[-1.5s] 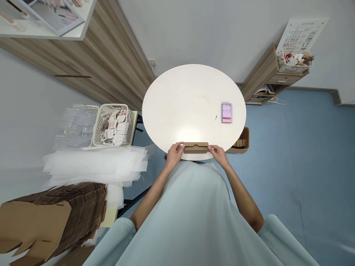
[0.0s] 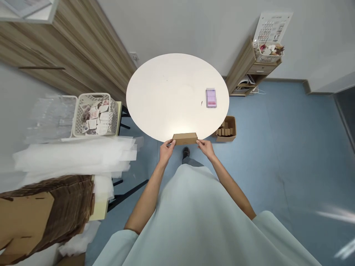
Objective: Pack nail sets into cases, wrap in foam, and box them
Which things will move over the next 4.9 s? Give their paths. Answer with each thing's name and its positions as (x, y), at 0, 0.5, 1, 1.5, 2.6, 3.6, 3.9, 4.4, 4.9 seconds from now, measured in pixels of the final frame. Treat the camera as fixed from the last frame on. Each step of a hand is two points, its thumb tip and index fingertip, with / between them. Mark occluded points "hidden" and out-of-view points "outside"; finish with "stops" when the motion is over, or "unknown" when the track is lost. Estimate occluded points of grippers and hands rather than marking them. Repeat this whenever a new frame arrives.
small brown cardboard box: (185, 138) (205, 165) (244, 158) (267, 149) (257, 117) (238, 115) (232, 116) (225, 122) (235, 112)
left hand: (175, 140)/(174, 139) (194, 166)/(192, 165) (231, 158)/(227, 156) (256, 151)/(248, 149) (243, 126)/(240, 127) (235, 121)/(234, 122) (231, 122)/(232, 123) (224, 124)/(224, 124) (237, 120)/(236, 122)
right hand: (196, 139)/(195, 142) (215, 170)/(215, 171) (253, 166)/(251, 164) (277, 156)/(271, 157) (259, 126)/(261, 127) (236, 121)/(238, 122) (231, 122)/(232, 122) (224, 126)/(224, 127) (238, 126)/(237, 126)

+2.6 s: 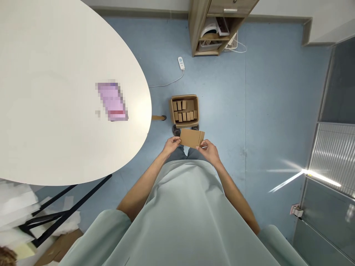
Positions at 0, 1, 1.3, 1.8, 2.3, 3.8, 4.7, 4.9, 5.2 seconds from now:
small brown cardboard box: (192, 138) (192, 105) (190, 102) (185, 106) (189, 101) hidden hidden hidden hidden
left hand: (183, 139)/(182, 139) (191, 112)/(192, 112) (189, 110)/(191, 110) (182, 111)/(183, 111) (190, 114)/(190, 116) (127, 221)/(130, 213) outside outside outside
right hand: (197, 147)/(201, 147) (193, 112)/(195, 112) (191, 108)/(192, 108) (186, 111)/(186, 111) (195, 119)/(194, 118) (150, 204)/(152, 203) outside outside outside

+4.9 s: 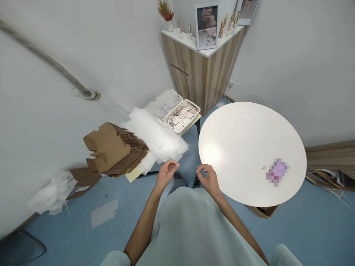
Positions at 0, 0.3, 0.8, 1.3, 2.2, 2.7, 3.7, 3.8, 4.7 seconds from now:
white card of press-on nails: hidden hidden hidden hidden (221, 135) (222, 137) (215, 136) (214, 137) (217, 136)
left hand: (180, 164)/(177, 166) (177, 139)/(177, 140) (173, 114)/(173, 114) (172, 107)/(171, 109) (215, 133)/(212, 137) (219, 141)/(218, 139) (209, 135)/(214, 135) (208, 136)/(217, 140) (212, 135)/(211, 133)
right hand: (199, 170)/(198, 172) (202, 155)/(200, 155) (192, 141)/(191, 144) (194, 136)/(193, 139) (228, 133)/(226, 138) (226, 135)/(228, 135) (225, 133)/(222, 137) (223, 132)/(220, 138) (223, 138)/(221, 141)

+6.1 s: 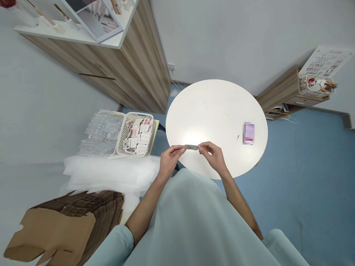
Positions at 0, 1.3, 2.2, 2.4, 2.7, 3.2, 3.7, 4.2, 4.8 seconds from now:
white card of press-on nails: (191, 147) (189, 155) (182, 156) (183, 154) (179, 153) (182, 151) hidden hidden hidden
clear plastic hinged case: hidden hidden hidden hidden hidden hidden hidden (98, 145) (166, 154)
left hand: (185, 148)/(184, 147) (185, 157)/(184, 153) (179, 152)/(179, 153) (177, 153)/(175, 148) (172, 154)/(173, 151) (140, 153)/(142, 149) (108, 150)/(100, 143) (108, 147)/(90, 136) (166, 166)/(161, 141)
right hand: (199, 147)/(198, 148) (190, 164)/(190, 150) (183, 162)/(184, 155) (180, 161)/(182, 148) (181, 158)/(180, 145) (177, 154)/(179, 143) (144, 151)/(146, 136) (143, 155)/(147, 140) (168, 163)/(177, 142)

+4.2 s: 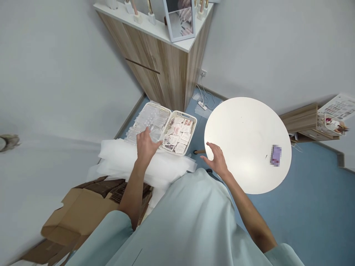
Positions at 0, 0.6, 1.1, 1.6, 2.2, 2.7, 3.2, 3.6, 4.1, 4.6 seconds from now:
white card of press-on nails: hidden hidden hidden hidden hidden hidden hidden (219, 159) (217, 159) (234, 161)
clear plastic hinged case: (155, 135) (233, 161) (256, 166) (258, 171) (248, 173) (249, 169) (245, 164) (248, 162) (251, 165) (254, 164)
left hand: (163, 139)/(150, 126) (234, 172)/(229, 148) (257, 166)/(246, 159) (264, 175)/(250, 161) (255, 180)/(243, 164) (246, 175)/(243, 162) (241, 170)/(235, 156) (220, 160)/(210, 154) (218, 163)/(212, 156) (234, 159)/(226, 158)
right hand: (202, 155)/(205, 142) (237, 170)/(240, 152) (263, 171)/(260, 167) (263, 180)/(260, 175) (253, 183)/(247, 171) (262, 169)/(249, 169) (254, 163)/(246, 162) (256, 161)/(249, 163) (259, 163)/(252, 164) (262, 163)/(254, 164)

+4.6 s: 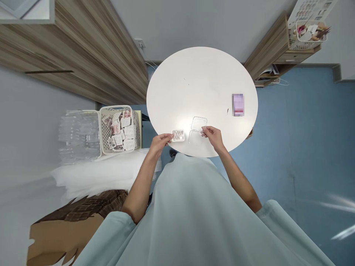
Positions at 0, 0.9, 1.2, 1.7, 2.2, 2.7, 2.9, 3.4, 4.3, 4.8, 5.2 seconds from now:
white card of press-on nails: (178, 136) (189, 141) (185, 142) (185, 140) (179, 140) (169, 139) (170, 139) (171, 138) (166, 141) stops
clear plastic hinged case: (197, 131) (190, 134) (186, 136) (185, 140) (179, 140) (169, 139) (170, 139) (171, 138) (166, 141) stops
white foam sheet: hidden hidden hidden hidden hidden hidden hidden hidden (101, 172) (101, 172) (92, 179)
left hand: (175, 135)/(173, 136) (186, 141)/(185, 135) (180, 139)/(182, 136) (182, 141)/(181, 134) (175, 142)/(175, 135) (165, 141)/(163, 138) (166, 143)/(166, 138) (168, 141)/(167, 138) (114, 175)/(105, 173) (109, 172)/(109, 167) (97, 182)/(99, 176)
right hand: (202, 127)/(201, 130) (196, 129)/(195, 130) (195, 132)/(191, 127) (194, 136)/(189, 132) (183, 145)/(185, 148) (170, 143)/(174, 146) (172, 142)/(174, 146) (175, 141)/(180, 147) (130, 162)/(136, 162) (130, 165)/(135, 166) (127, 168)/(131, 168)

